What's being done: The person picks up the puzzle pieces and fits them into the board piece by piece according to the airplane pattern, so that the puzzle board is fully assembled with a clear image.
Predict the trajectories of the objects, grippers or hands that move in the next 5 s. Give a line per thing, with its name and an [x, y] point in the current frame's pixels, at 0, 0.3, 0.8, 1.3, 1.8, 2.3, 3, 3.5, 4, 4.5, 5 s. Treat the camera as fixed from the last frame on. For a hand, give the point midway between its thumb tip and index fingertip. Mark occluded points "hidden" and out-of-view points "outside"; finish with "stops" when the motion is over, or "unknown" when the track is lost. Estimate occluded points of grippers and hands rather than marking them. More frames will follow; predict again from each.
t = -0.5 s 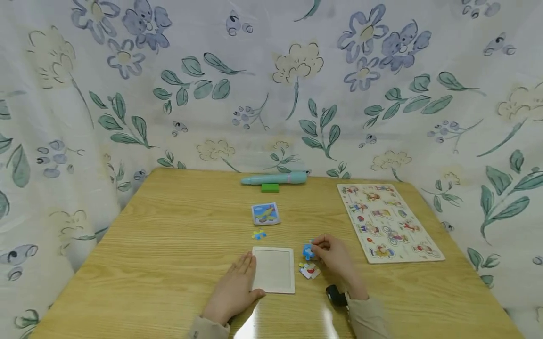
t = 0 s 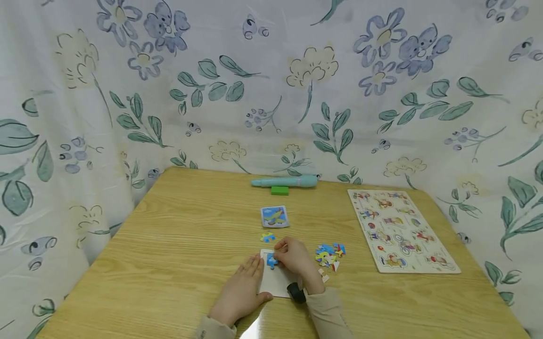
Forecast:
blue puzzle piece with cloud: [324, 249] [324, 249] [324, 249] [324, 249] [324, 249] [324, 249] [323, 251] [293, 254] [276, 261] stops
right hand: [268, 254] [268, 253] [280, 248] [323, 247] [318, 257] [324, 250] [321, 252] [290, 250] [276, 258] [277, 258] [309, 245]

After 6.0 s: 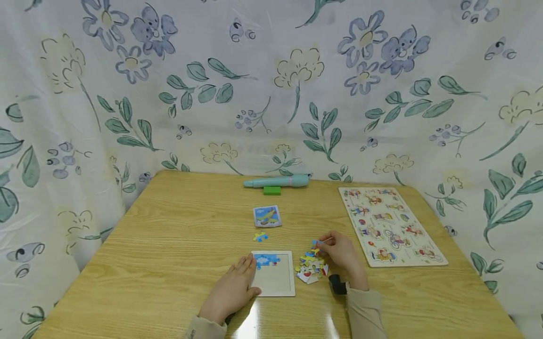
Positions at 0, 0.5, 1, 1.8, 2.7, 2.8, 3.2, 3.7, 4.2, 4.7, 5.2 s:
puzzle piece with red airplane tail: [318, 244] [300, 248] [284, 259] stops
puzzle piece with yellow fuselage: [310, 257] [310, 257] hidden hidden [308, 254] [310, 248] [306, 239] [287, 251] [273, 272] stops
right hand: [314, 244] [295, 247] [280, 252] [279, 252] [303, 256] [305, 253] [303, 241] [282, 247] [268, 257] [267, 259] [263, 240]

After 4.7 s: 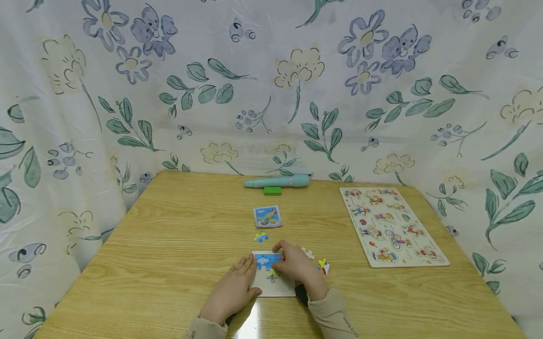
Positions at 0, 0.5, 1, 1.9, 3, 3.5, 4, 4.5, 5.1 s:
blue puzzle piece with yellow wing: [261, 237] [261, 237] [260, 238] [279, 248] [263, 271] stops
right hand: [267, 260] [264, 241] [257, 238] [268, 238] [254, 266] [253, 267] [254, 266] [254, 265] [296, 248]

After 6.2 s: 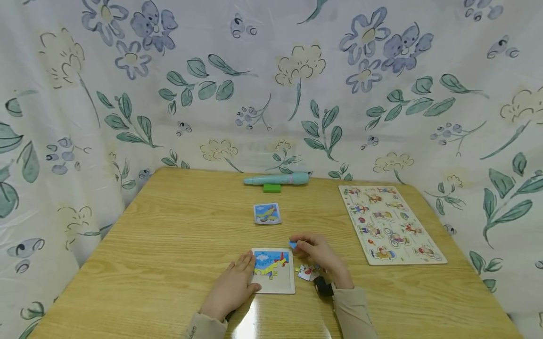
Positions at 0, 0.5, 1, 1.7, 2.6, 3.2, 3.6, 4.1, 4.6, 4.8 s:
blue edge puzzle piece with plain back: [294, 246] [293, 251] [286, 269] stops
white corner puzzle piece with red nose: [305, 272] [305, 272] [305, 272] hidden [302, 274] [306, 266] [294, 266] [265, 279] [258, 280] [256, 280]
right hand: [290, 242] [287, 245] [278, 262] [277, 264] [296, 268] [300, 264] [288, 261] [261, 273] [256, 278] [256, 277]

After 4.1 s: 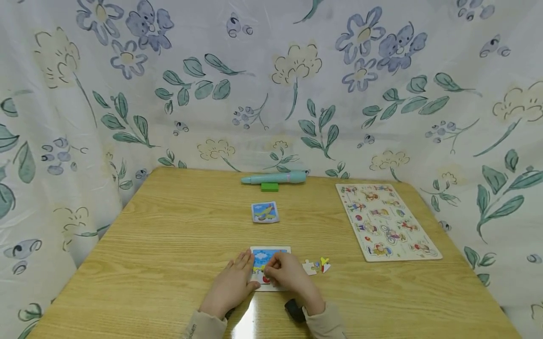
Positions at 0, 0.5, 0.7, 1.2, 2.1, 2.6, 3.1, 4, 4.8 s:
corner puzzle piece with yellow wingtip: [309, 267] [309, 267] [309, 267] [310, 267] [312, 267] [312, 260] [300, 264] [281, 279] [283, 280]
right hand: [260, 271] [254, 276] [254, 275] [274, 261] [305, 268] [301, 262] [292, 260] [274, 274] [313, 253]

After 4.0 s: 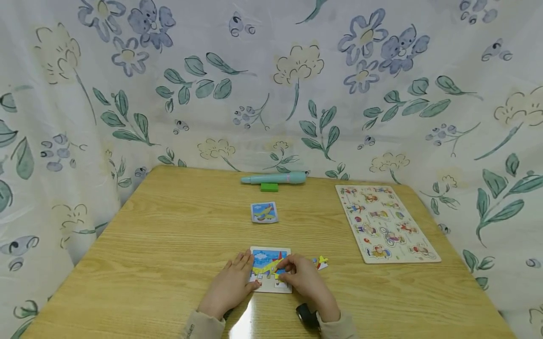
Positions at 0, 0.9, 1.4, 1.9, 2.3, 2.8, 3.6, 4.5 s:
yellow, red and white puzzle piece: [320, 263] [320, 262] [322, 263] [321, 264] [323, 261] [313, 258] [269, 277] hidden
right hand: [272, 275] [312, 254] [317, 261] [314, 265] [314, 265] [305, 257] [268, 272] unknown

